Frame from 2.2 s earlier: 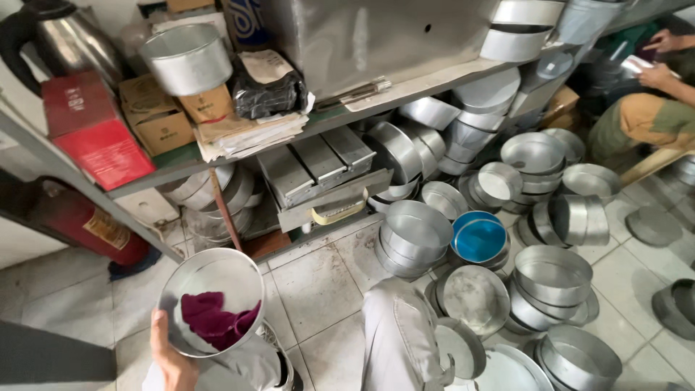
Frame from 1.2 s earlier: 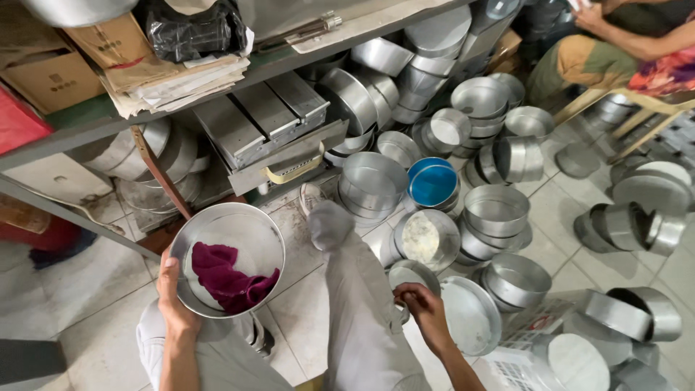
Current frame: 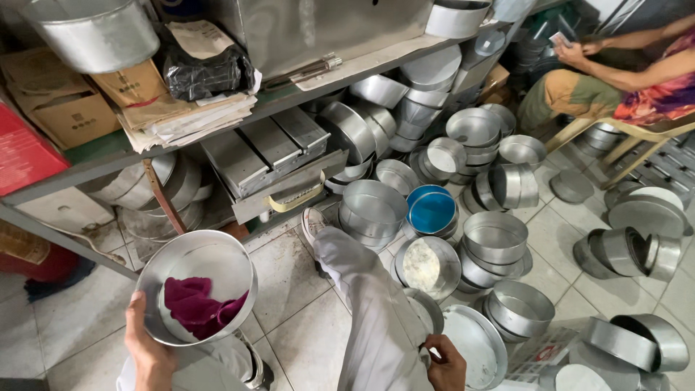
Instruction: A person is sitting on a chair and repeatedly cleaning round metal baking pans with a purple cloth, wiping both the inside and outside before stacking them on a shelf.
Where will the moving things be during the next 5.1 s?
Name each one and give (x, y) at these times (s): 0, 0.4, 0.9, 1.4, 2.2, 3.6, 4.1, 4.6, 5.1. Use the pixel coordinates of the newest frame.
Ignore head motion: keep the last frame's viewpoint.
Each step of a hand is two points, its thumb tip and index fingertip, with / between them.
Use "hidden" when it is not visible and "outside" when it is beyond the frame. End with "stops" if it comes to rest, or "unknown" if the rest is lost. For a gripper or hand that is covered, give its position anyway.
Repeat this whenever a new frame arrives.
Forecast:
round metal baking pan: (197, 287) (212, 287) (253, 286) (259, 275) (226, 260) (237, 253) (234, 251) (224, 246) (226, 244)
purple cloth: (200, 307) (200, 307) (200, 307) (230, 260) (225, 214) (189, 229) (187, 264) (166, 264) (164, 268)
left hand: (139, 300)/(158, 286) (161, 297)/(171, 284) (208, 288)/(211, 263) (221, 266)/(225, 243) (186, 248)/(190, 229) (205, 242)/(211, 231) (205, 242)/(206, 227) (197, 241)/(196, 225) (199, 240)/(197, 224)
right hand: (422, 363)/(426, 354) (424, 359)/(421, 341) (390, 305)/(368, 291) (261, 278)/(257, 274) (302, 184)/(286, 182) (251, 271)/(221, 252) (244, 281)/(238, 285) (224, 278)/(224, 286) (228, 284)/(234, 288)

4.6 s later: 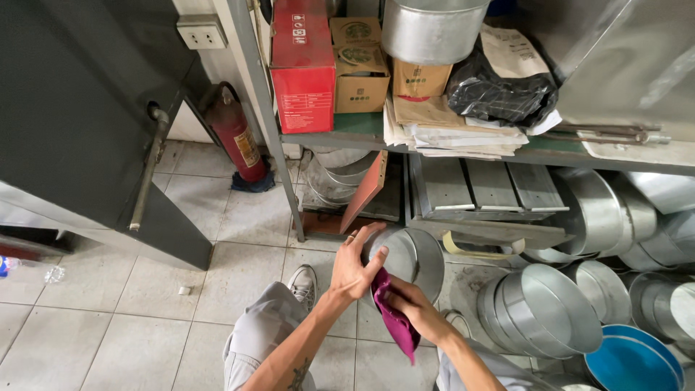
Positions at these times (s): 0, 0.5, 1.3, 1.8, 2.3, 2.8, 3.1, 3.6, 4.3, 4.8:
round metal baking pan: (404, 274) (407, 273) (405, 273) (390, 260) (397, 310) (409, 313) (399, 308) (393, 297) (399, 298) (415, 294)
purple cloth: (395, 315) (392, 315) (389, 299) (380, 304) (405, 318) (422, 305) (434, 312) (466, 268) (416, 268) (444, 268)
left hand: (387, 256)/(388, 234) (389, 256)/(390, 234) (392, 263)/(390, 235) (367, 239)/(370, 227) (397, 275)/(381, 295) (400, 288)/(380, 302) (393, 293)/(385, 303) (397, 296)/(395, 294) (410, 255)/(399, 268) (406, 301)/(407, 305)
right hand: (382, 298)/(377, 305) (381, 305)/(385, 314) (397, 312)/(384, 311) (399, 321)/(385, 312) (402, 339)/(421, 340) (425, 328)/(436, 329) (432, 334)/(439, 333) (478, 281)/(473, 287) (415, 284)/(410, 268) (450, 264)/(440, 261)

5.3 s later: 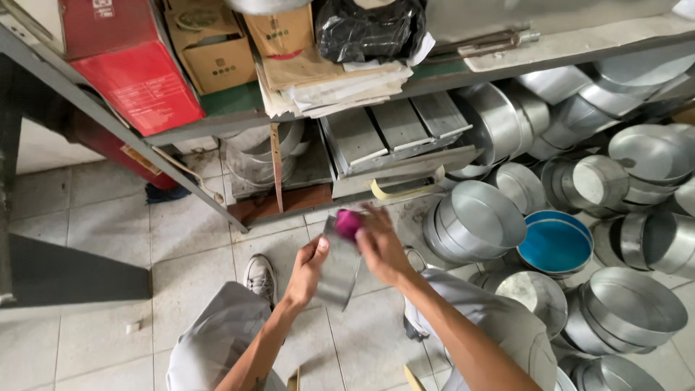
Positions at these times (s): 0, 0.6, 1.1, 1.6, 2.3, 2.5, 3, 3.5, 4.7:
round metal baking pan: (338, 264) (342, 266) (340, 267) (349, 254) (340, 262) (336, 269) (348, 270) (359, 236) (368, 268)
purple cloth: (349, 224) (348, 235) (348, 229) (374, 215) (349, 229) (350, 240) (378, 232) (363, 255) (358, 244)
left hand: (332, 239)/(341, 238) (341, 276)/(336, 242) (331, 249)/(339, 266) (332, 253)/(320, 268) (330, 254)/(331, 261) (330, 250)/(336, 257) (313, 241)/(312, 256) (312, 225)/(313, 222) (343, 244)/(347, 224)
right hand: (355, 238)/(343, 230) (365, 247)/(344, 239) (360, 238)/(350, 234) (386, 223)/(368, 218) (360, 238)/(343, 228) (349, 254)/(333, 243) (373, 224)/(358, 224) (358, 262)/(366, 270) (344, 250)/(343, 254)

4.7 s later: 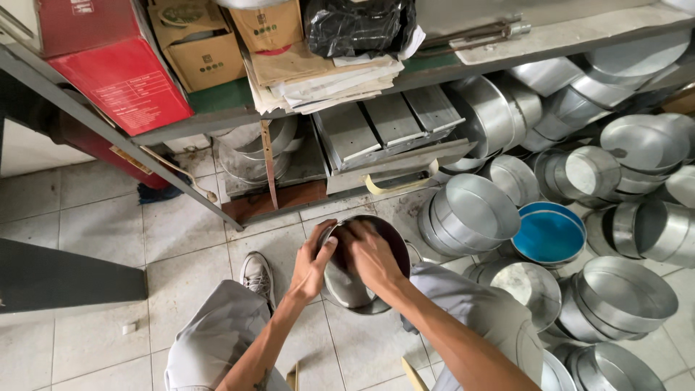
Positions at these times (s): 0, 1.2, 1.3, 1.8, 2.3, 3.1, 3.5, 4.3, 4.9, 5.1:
round metal baking pan: (363, 265) (349, 245) (348, 239) (338, 231) (333, 233) (325, 241) (339, 272) (345, 275) (341, 250) (333, 253)
purple cloth: (353, 241) (340, 299) (342, 286) (329, 277) (349, 278) (341, 279) (368, 291) (373, 259) (378, 216) (336, 234)
left hand: (337, 242)/(341, 221) (333, 257)/(325, 221) (332, 255)/(322, 217) (325, 253)/(310, 213) (318, 247)/(304, 211) (297, 223)/(293, 214) (310, 234)/(307, 250) (329, 261)/(325, 274) (328, 251)/(334, 242) (332, 233)/(332, 223)
right hand: (338, 247)/(338, 251) (327, 285)/(319, 283) (334, 271)/(318, 270) (330, 298)/(320, 290) (331, 307)/(310, 282) (347, 304)/(353, 292) (359, 320)/(360, 306) (354, 266)/(367, 271) (383, 226)/(378, 217) (354, 255)/(339, 241)

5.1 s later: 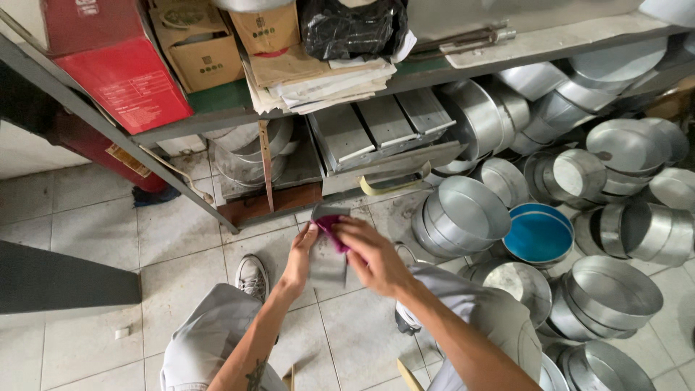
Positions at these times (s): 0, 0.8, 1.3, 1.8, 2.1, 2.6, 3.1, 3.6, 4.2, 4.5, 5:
round metal baking pan: (329, 250) (339, 252) (350, 236) (337, 253) (327, 258) (340, 253) (337, 260) (335, 262) (348, 244) (347, 251) (340, 252)
purple cloth: (332, 231) (360, 231) (376, 235) (358, 224) (329, 225) (356, 216) (333, 234) (338, 224) (376, 234) (370, 221) (367, 224)
left hand: (329, 230)/(328, 222) (323, 244)/(335, 255) (337, 271)/(346, 253) (323, 247)/(331, 227) (318, 231)/(330, 234) (324, 246)/(328, 258) (337, 255)/(345, 247) (336, 253)/(335, 263) (322, 244)/(313, 266) (326, 249)/(340, 236) (324, 244)/(329, 247)
right hand: (350, 252)/(335, 238) (369, 219)/(350, 215) (389, 207)/(372, 218) (365, 217)/(349, 213) (342, 250)/(324, 239) (373, 221)/(345, 215) (351, 249)/(333, 239) (349, 233)/(332, 225) (393, 210)/(369, 220) (381, 214)/(361, 211) (379, 215)/(352, 214)

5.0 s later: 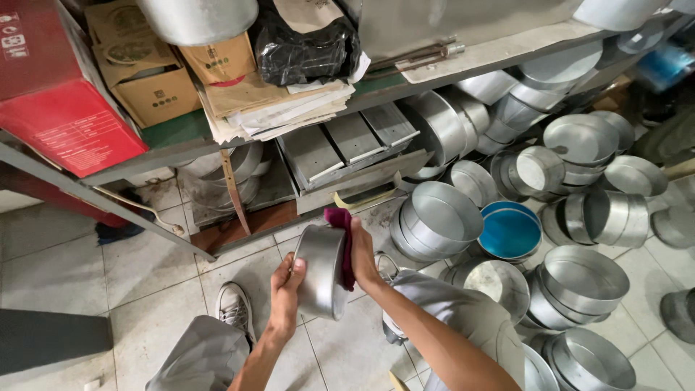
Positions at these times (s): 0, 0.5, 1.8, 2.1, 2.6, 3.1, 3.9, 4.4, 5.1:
round metal baking pan: (319, 272) (310, 267) (321, 266) (330, 257) (328, 270) (347, 271) (318, 263) (305, 253) (314, 253)
purple cloth: (343, 241) (341, 255) (363, 278) (337, 308) (347, 277) (343, 248) (320, 309) (306, 293) (311, 298)
left hand: (303, 265)/(308, 267) (283, 265)/(292, 258) (278, 246)/(285, 246) (298, 247)/(290, 235) (304, 267)/(303, 240) (316, 270)/(313, 235) (308, 276)/(295, 237) (275, 249)/(264, 226) (287, 255)/(278, 230)
right hand: (354, 231)/(327, 232) (345, 243)/(335, 221) (341, 263)/(350, 277) (313, 309)/(326, 307) (334, 254)/(339, 261) (333, 290)/(312, 260) (308, 309)/(310, 317) (324, 310)/(309, 302) (310, 324)/(322, 321)

